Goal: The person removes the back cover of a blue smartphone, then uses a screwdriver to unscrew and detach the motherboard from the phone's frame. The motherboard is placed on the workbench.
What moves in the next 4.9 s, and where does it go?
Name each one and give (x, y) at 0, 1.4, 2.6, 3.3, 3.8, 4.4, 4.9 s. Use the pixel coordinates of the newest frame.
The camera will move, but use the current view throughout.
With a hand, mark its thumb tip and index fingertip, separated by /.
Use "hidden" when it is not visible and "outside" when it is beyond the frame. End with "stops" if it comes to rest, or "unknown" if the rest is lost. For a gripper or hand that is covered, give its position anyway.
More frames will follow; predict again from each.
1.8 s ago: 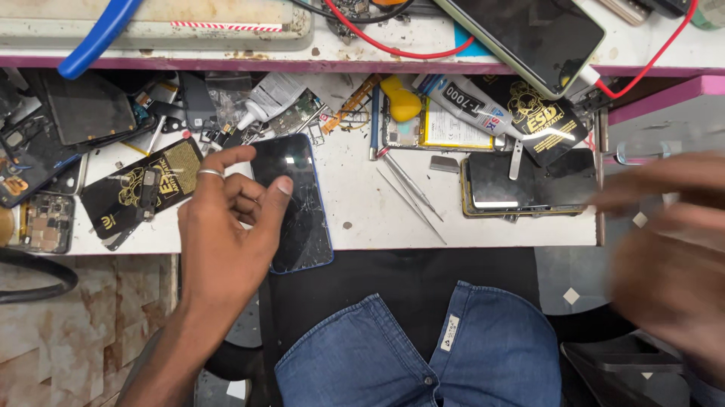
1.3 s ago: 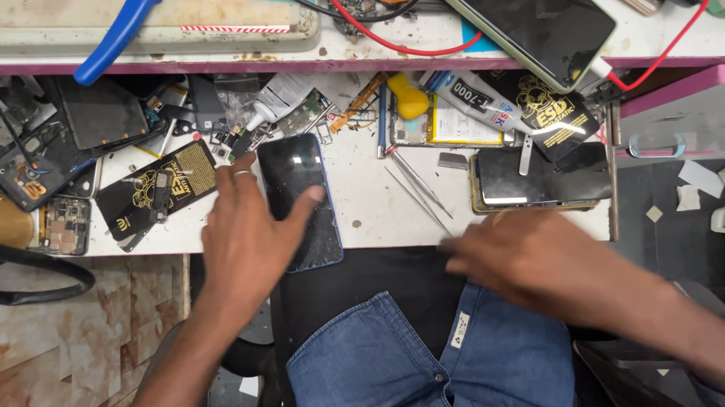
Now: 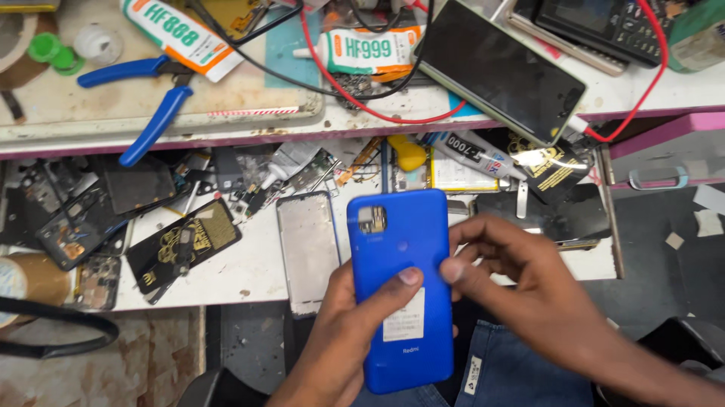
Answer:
smartphone with cracked screen: (401, 289) (329, 273) (353, 262) (385, 277) (384, 271) (371, 272) (369, 276)
blue phone back cover: (401, 289) (333, 270) (352, 261) hidden hidden hidden hidden
small flat metal pry tool: (458, 207) (458, 207) (439, 210) (436, 229) (425, 260) (417, 266) (412, 269)
left hand: (415, 278)/(430, 256) (292, 206)/(349, 224) (332, 211)/(360, 238) (390, 244)/(394, 231) (391, 245)/(393, 240) (392, 252)/(391, 247) (407, 262)/(392, 253)
right hand: (447, 274)/(440, 250) (454, 217)/(458, 204) (445, 217)/(451, 204) (456, 231)/(439, 232) (440, 274)/(430, 255) (424, 281)/(432, 271) (420, 286)/(421, 270)

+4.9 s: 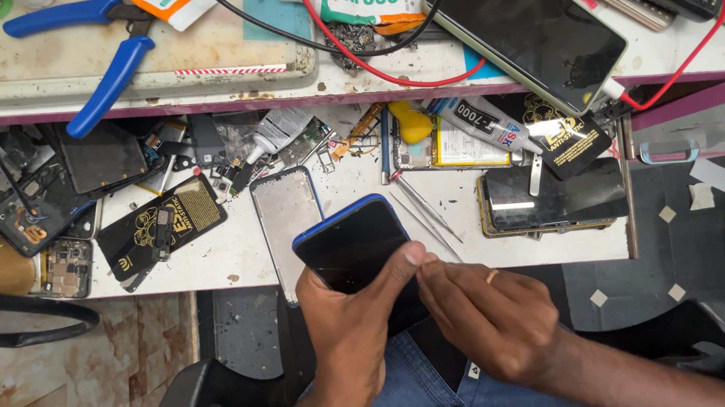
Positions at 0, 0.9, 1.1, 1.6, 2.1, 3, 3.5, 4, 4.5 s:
smartphone with cracked screen: (368, 262) (349, 250) (346, 249) (341, 250) (337, 243) (324, 235) (321, 233) (323, 234) (343, 232)
small flat metal pry tool: (424, 262) (415, 265) (412, 270) (413, 273) (402, 264) (410, 273) (407, 266) (405, 260) hidden
left hand: (414, 250)/(396, 240) (366, 219)/(344, 206) (367, 220)/(342, 206) (380, 225)/(350, 210) (388, 222)/(355, 216) (339, 205)/(319, 191) (355, 205)/(322, 199) (324, 197)/(312, 186) (299, 193)/(328, 201)
right hand: (427, 276)/(430, 259) (428, 274)/(420, 256) (425, 277)/(417, 261) (420, 285)/(426, 272) (412, 277)/(414, 261) (420, 286)/(418, 269) (408, 288)/(413, 274) (416, 260)/(407, 259) (409, 311)/(420, 293)

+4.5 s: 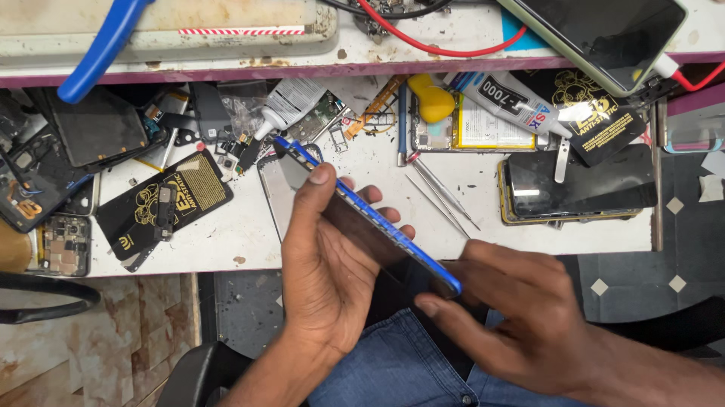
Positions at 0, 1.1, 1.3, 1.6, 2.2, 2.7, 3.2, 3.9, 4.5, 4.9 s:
smartphone with cracked screen: (365, 220) (429, 266) (433, 268) (431, 266) (427, 271) (450, 272) (430, 260) (426, 262) (425, 262) (425, 271)
small flat metal pry tool: hidden (533, 213) (520, 227) (516, 226) (512, 226) (540, 222) (519, 230) (506, 236) (514, 229) (509, 221)
left hand: (321, 177)/(348, 186) (462, 293)/(435, 207) (464, 300)/(442, 211) (460, 297)/(446, 211) (475, 291)/(438, 223) (476, 294)/(439, 201) (459, 281)/(413, 198) (461, 280)/(413, 213) (498, 292)/(398, 205) (463, 281)/(394, 228)
right hand: (431, 307)/(444, 288) (556, 225)/(539, 200) (547, 241)/(538, 212) (543, 243)/(539, 215) (518, 231)/(531, 220) (552, 224)/(543, 213) (536, 242)/(529, 233) (520, 251)/(515, 234) (531, 235)/(521, 221) (512, 260)/(531, 243)

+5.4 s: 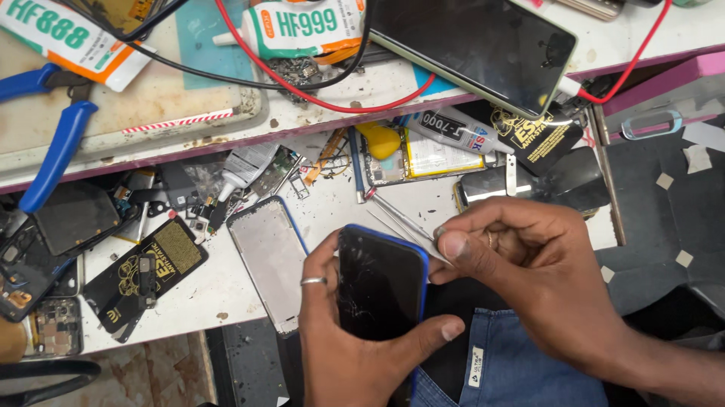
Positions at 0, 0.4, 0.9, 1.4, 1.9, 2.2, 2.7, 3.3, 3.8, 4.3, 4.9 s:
smartphone with cracked screen: (379, 305) (390, 317) (413, 357) (394, 357) (401, 363) (396, 358) (381, 353) (348, 329) (344, 327) (376, 335) (385, 346)
blue phone back cover: hidden hidden hidden hidden hidden hidden hidden hidden hidden (385, 322) (392, 345)
small flat metal pry tool: (439, 235) (435, 251) (432, 276) (429, 304) (422, 312) (419, 309) (415, 304) hidden hidden (407, 311) hidden
left hand: (452, 317)/(356, 237) (431, 296)/(379, 259) (442, 338)/(417, 321) (360, 278)/(372, 293) (363, 286)/(369, 344) (375, 304)/(379, 329) (332, 276)/(341, 283) (286, 265)/(308, 267) (288, 269)/(320, 288) (282, 237)/(328, 249) (352, 262)/(433, 269)
right hand: (457, 249)/(442, 244) (447, 266)/(435, 257) (441, 291)/(431, 285) (446, 314)/(431, 298) (432, 316)/(432, 292) (419, 320)/(430, 307) (431, 313)/(422, 301) (422, 334)/(419, 316) (414, 320)/(411, 309) (414, 310)/(399, 310) (406, 344)/(404, 247)

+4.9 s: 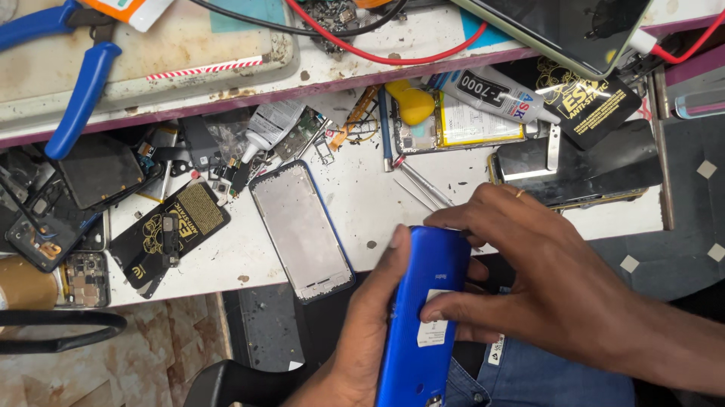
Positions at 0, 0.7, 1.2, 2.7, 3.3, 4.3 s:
smartphone with cracked screen: (410, 322) (392, 300) (365, 280) (340, 273) (352, 239) (372, 269)
blue phone back cover: (425, 320) (420, 327) (511, 359) (370, 192) (324, 191) (324, 191)
left hand: (380, 233)/(464, 246) (367, 212)/(449, 243) (293, 181)/(402, 186) (286, 199)/(381, 185) (305, 194)/(379, 190) (313, 214)/(387, 219)
right hand: (433, 321)/(435, 221) (448, 313)/(454, 227) (619, 303)/(641, 293) (449, 239)/(441, 210) (469, 174)/(465, 158) (454, 181)/(427, 157)

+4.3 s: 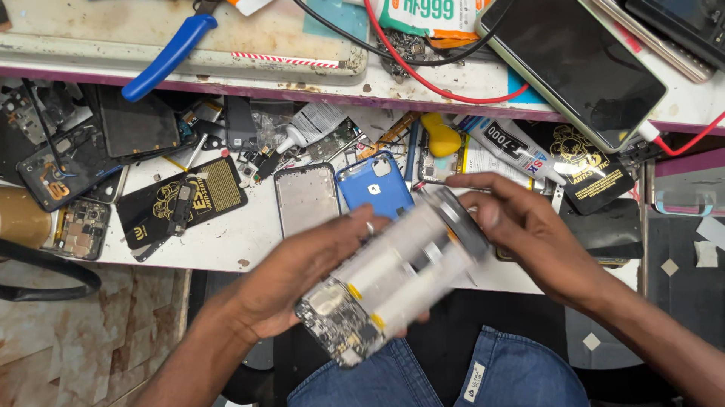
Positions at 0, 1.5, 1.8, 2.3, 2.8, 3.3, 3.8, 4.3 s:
smartphone with cracked screen: (392, 275) (371, 265) (375, 273) (387, 297) (391, 302) (393, 302) (382, 285) (388, 290)
silver screwdriver with red cap: (436, 183) (449, 176) (494, 205) (551, 279) (534, 286) (519, 280) (475, 230) (467, 233)
left hand: (358, 211)/(410, 235) (305, 173)/(420, 193) (309, 181)/(422, 204) (310, 199)/(436, 233) (314, 203)/(441, 239) (316, 207)/(436, 237) (321, 190)/(412, 224) (334, 195)/(415, 231)
right hand: (472, 218)/(449, 194) (458, 206)/(452, 172) (514, 194)/(500, 195) (554, 274)/(633, 268) (539, 291)/(608, 280) (501, 287)/(555, 268) (457, 234)/(478, 212) (463, 247)/(462, 208)

